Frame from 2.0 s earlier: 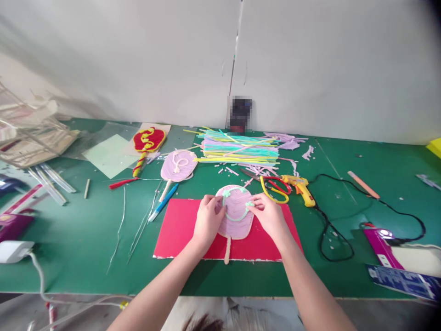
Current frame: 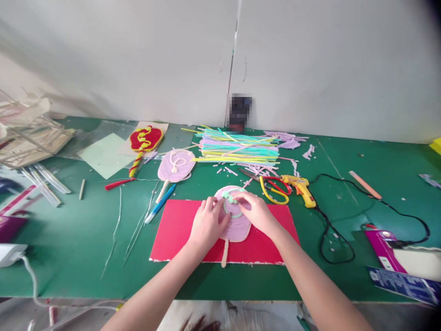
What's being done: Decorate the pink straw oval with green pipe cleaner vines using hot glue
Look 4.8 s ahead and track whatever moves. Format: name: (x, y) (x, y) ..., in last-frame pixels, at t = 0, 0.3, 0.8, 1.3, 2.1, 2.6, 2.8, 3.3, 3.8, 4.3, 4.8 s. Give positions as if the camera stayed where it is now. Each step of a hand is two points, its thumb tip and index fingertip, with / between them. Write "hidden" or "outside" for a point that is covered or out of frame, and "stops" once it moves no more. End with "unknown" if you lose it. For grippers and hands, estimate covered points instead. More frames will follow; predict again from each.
left hand: (226, 214)/(224, 201) (226, 214)/(224, 201) (226, 214)/(225, 201) (227, 213)/(225, 201) (222, 213)/(224, 199) (220, 213)/(225, 200) (221, 214)/(226, 201) (205, 204)/(212, 199) (219, 214)/(223, 206) (222, 216)/(226, 208) (222, 217)/(226, 207)
right hand: (242, 205)/(233, 201) (241, 205)/(234, 198) (244, 211)/(236, 204) (244, 210)/(235, 205) (241, 218)/(230, 211) (242, 221)/(232, 211) (242, 221)/(232, 212) (244, 221)/(233, 212) (239, 218)/(234, 212) (238, 214)/(233, 212) (241, 209)/(234, 206)

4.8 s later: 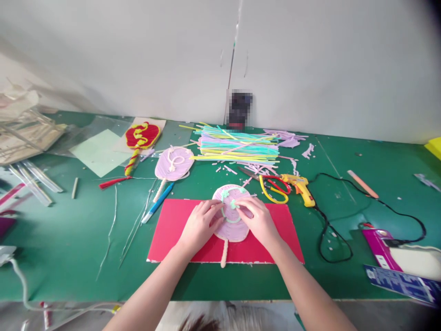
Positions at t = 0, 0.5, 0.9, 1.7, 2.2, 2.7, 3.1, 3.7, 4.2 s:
left hand: (221, 217)/(225, 207) (222, 216)/(225, 207) (221, 217)/(225, 207) (221, 215)/(225, 208) (228, 204)/(229, 203) (226, 200)/(227, 202) (222, 206)/(224, 204) stops
right hand: (240, 209)/(234, 206) (238, 203)/(232, 201) (239, 203)/(233, 202) (235, 206)/(231, 205) (237, 206)/(236, 203) (239, 214)/(240, 206) (239, 213)/(239, 207) (236, 218)/(236, 208) (235, 217)/(234, 217)

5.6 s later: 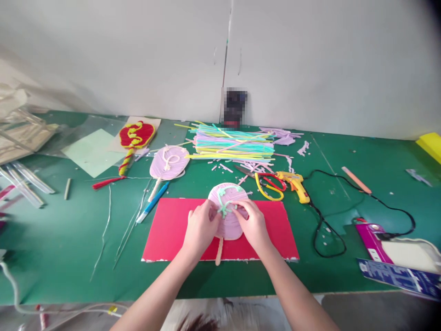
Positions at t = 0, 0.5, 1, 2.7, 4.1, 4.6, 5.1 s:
yellow hot glue gun: (294, 182) (294, 182) (294, 182) hidden (255, 215) (254, 213) (253, 212)

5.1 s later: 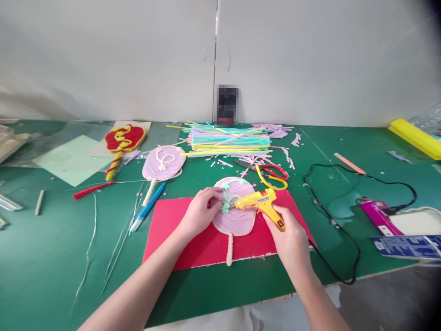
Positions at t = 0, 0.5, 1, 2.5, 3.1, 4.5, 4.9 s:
green pipe cleaner vine: (228, 200) (229, 201) (229, 201) (228, 201) (228, 201) (241, 188) (241, 188)
yellow hot glue gun: (261, 201) (262, 201) (260, 201) (259, 202) (262, 203) (271, 200) (275, 199)
left hand: (219, 203)/(222, 205) (220, 203)/(222, 205) (220, 203)/(222, 206) (220, 203)/(223, 205) (220, 204)/(224, 205) (212, 198)/(218, 196) (210, 197)/(217, 194)
right hand: (268, 216)/(271, 208) (269, 216)/(271, 207) (267, 214)/(270, 206) (261, 215)/(273, 189) (269, 215)/(274, 192) (271, 214)/(280, 194) (271, 214)/(289, 192)

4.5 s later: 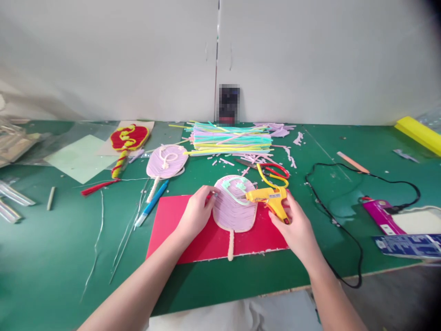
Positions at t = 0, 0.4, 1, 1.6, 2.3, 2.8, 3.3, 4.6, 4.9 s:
yellow hot glue gun: (271, 198) (276, 196) (299, 212) (283, 218) (281, 222) (278, 223) (275, 224) (257, 201) (257, 202)
left hand: (213, 196)/(219, 194) (212, 194)/(218, 192) (267, 211)/(275, 198) (288, 213)/(300, 211) (288, 223)/(296, 211) (278, 210)/(292, 212) (280, 209)/(289, 215) (212, 198)/(215, 197) (212, 200)/(217, 198)
right hand: (271, 212)/(280, 192) (272, 211)/(290, 190) (280, 215)/(289, 198) (277, 233)/(278, 231) (280, 237)/(280, 234) (270, 242)/(265, 224) (265, 247)/(262, 221) (258, 201)/(264, 213) (258, 202)/(264, 213)

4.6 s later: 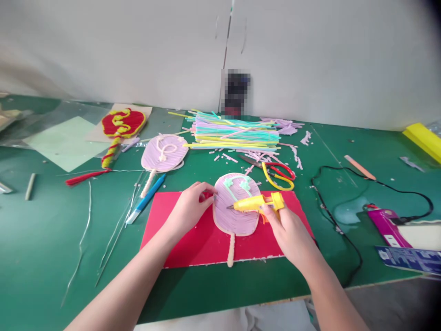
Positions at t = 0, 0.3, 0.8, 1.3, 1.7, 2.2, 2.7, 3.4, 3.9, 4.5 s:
right hand: (264, 205)/(268, 217) (265, 207)/(268, 217) (264, 217)/(270, 215) (271, 221)/(270, 213) (272, 223)/(268, 214) (270, 221)/(268, 208) (275, 224)/(272, 213) (275, 224)/(272, 214) (274, 226)/(270, 216) (271, 229)/(266, 220)

